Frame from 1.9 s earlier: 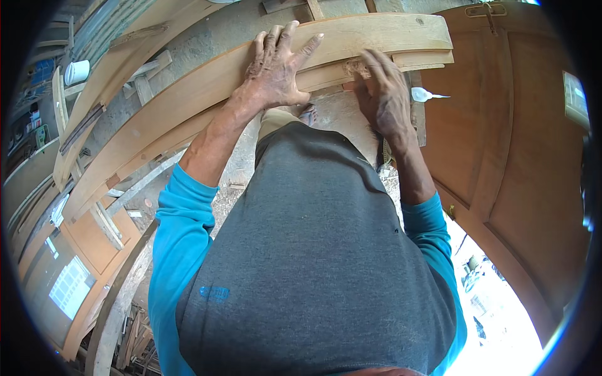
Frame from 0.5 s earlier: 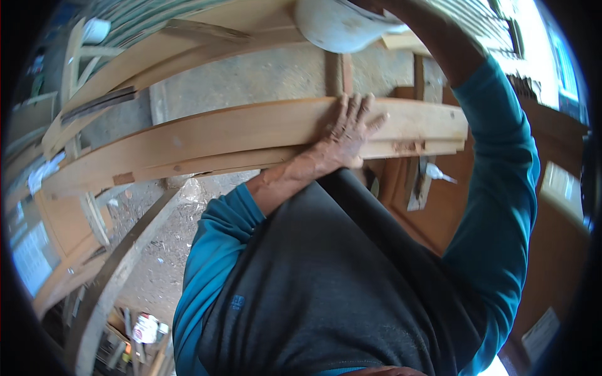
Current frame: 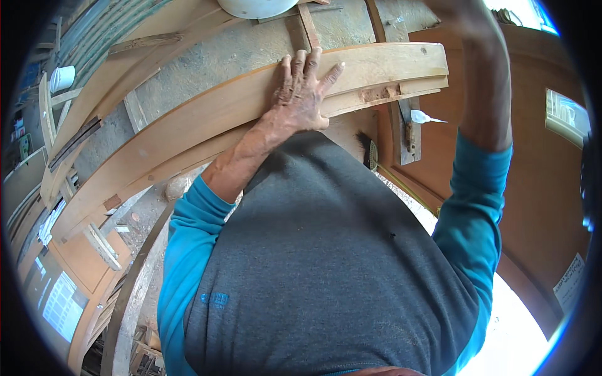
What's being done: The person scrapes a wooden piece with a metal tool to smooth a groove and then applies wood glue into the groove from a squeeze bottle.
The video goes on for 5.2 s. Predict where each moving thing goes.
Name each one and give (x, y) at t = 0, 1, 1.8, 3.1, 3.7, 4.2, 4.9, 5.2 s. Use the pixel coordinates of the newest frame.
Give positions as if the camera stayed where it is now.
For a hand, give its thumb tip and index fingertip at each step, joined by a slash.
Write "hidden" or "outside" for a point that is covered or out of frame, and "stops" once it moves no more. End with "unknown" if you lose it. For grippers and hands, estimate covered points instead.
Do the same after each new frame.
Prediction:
right hand: outside (390, 92)/(386, 91) (409, 72)/(411, 63) outside (408, 88)/(407, 84) (406, 86)/(405, 82) (403, 88)/(401, 83) (390, 94)/(389, 90)

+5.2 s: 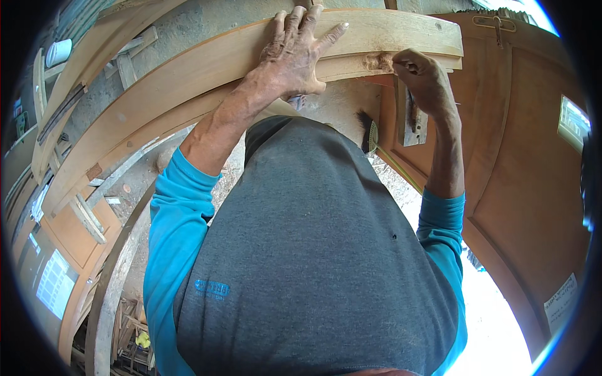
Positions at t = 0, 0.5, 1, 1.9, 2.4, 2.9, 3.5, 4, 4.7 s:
metal putty knife with dark handle: (414, 111) (414, 111) (414, 111) (414, 105) (414, 103) (425, 101) (413, 112) (390, 80) (409, 79)
right hand: (396, 64)/(395, 60) (381, 64)/(379, 58) (398, 68)/(399, 62) (391, 89)/(397, 83) (397, 119)/(410, 110) (401, 116)/(413, 102) (395, 133)/(411, 120) (379, 109)/(385, 85) (393, 107)/(404, 86)

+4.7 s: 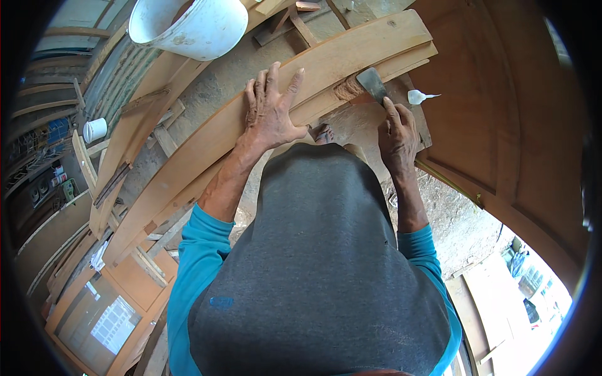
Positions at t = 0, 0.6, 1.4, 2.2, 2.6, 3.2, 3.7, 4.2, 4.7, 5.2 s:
metal putty knife with dark handle: (378, 92) (390, 87) (379, 90) (356, 99) (364, 98) (348, 105) (358, 99) (356, 100) (365, 94) (376, 87)
right hand: (387, 121)/(386, 98) (392, 117)/(397, 94) (386, 114)/(390, 100) (370, 124)/(366, 104) (372, 123)/(368, 105) (360, 132)/(353, 113) (369, 126)/(362, 106) (363, 129)/(358, 108) (374, 122)/(368, 102) (384, 114)/(379, 95)

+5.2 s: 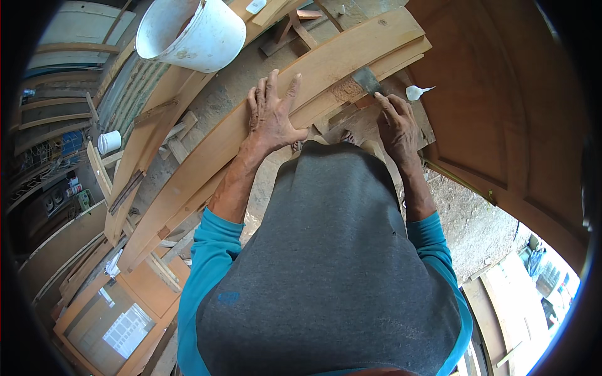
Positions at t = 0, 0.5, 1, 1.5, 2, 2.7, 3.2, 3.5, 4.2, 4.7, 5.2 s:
metal putty knife with dark handle: (372, 86) (338, 110) (364, 91) (351, 99) (364, 92) (377, 83) (376, 86) (374, 87) (377, 86) (381, 83) (375, 86)
right hand: (384, 113)/(377, 94) (357, 133)/(347, 114) (380, 116)/(375, 98) (371, 122)/(364, 104) (381, 114)/(378, 97) (387, 111)/(387, 92) (386, 112)/(383, 94) (386, 112)/(383, 94) (387, 112)/(383, 94) (387, 109)/(384, 91) (377, 113)/(375, 95)

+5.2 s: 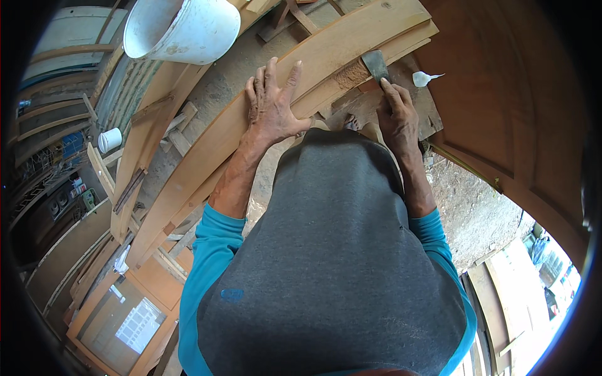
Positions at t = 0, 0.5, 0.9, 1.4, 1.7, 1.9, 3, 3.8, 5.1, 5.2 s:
metal putty knife with dark handle: (379, 71) (372, 75) (368, 78) (360, 83) (356, 84) (351, 87) (385, 68) (376, 74) (378, 75) (372, 77)
right hand: (382, 99)/(380, 81) (376, 104)/(374, 84) (372, 107)/(369, 88) (366, 111)/(362, 91) (363, 113)/(359, 95) (359, 117)/(356, 97) (387, 97)/(389, 73) (374, 106)/(381, 79) (377, 109)/(380, 80) (376, 109)/(377, 81)

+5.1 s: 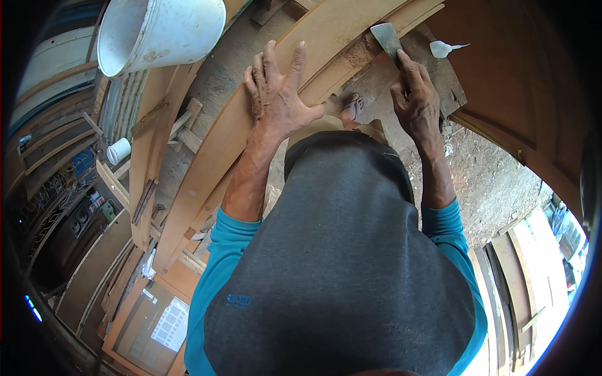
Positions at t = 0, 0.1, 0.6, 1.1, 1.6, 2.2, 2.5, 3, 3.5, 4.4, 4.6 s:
metal putty knife with dark handle: (392, 47) (385, 50) (380, 56) (397, 41) (400, 38) (393, 42) (393, 42) (389, 47) (400, 42) (392, 41) (390, 41)
right hand: (395, 84)/(395, 53) (394, 84)/(392, 54) (398, 88)/(387, 61) (408, 77)/(399, 50) (412, 71)/(405, 46) (414, 71)/(400, 48) (410, 72)/(401, 50) (410, 74)/(396, 52) (416, 75)/(406, 51) (407, 74)/(399, 49) (405, 75)/(395, 50)

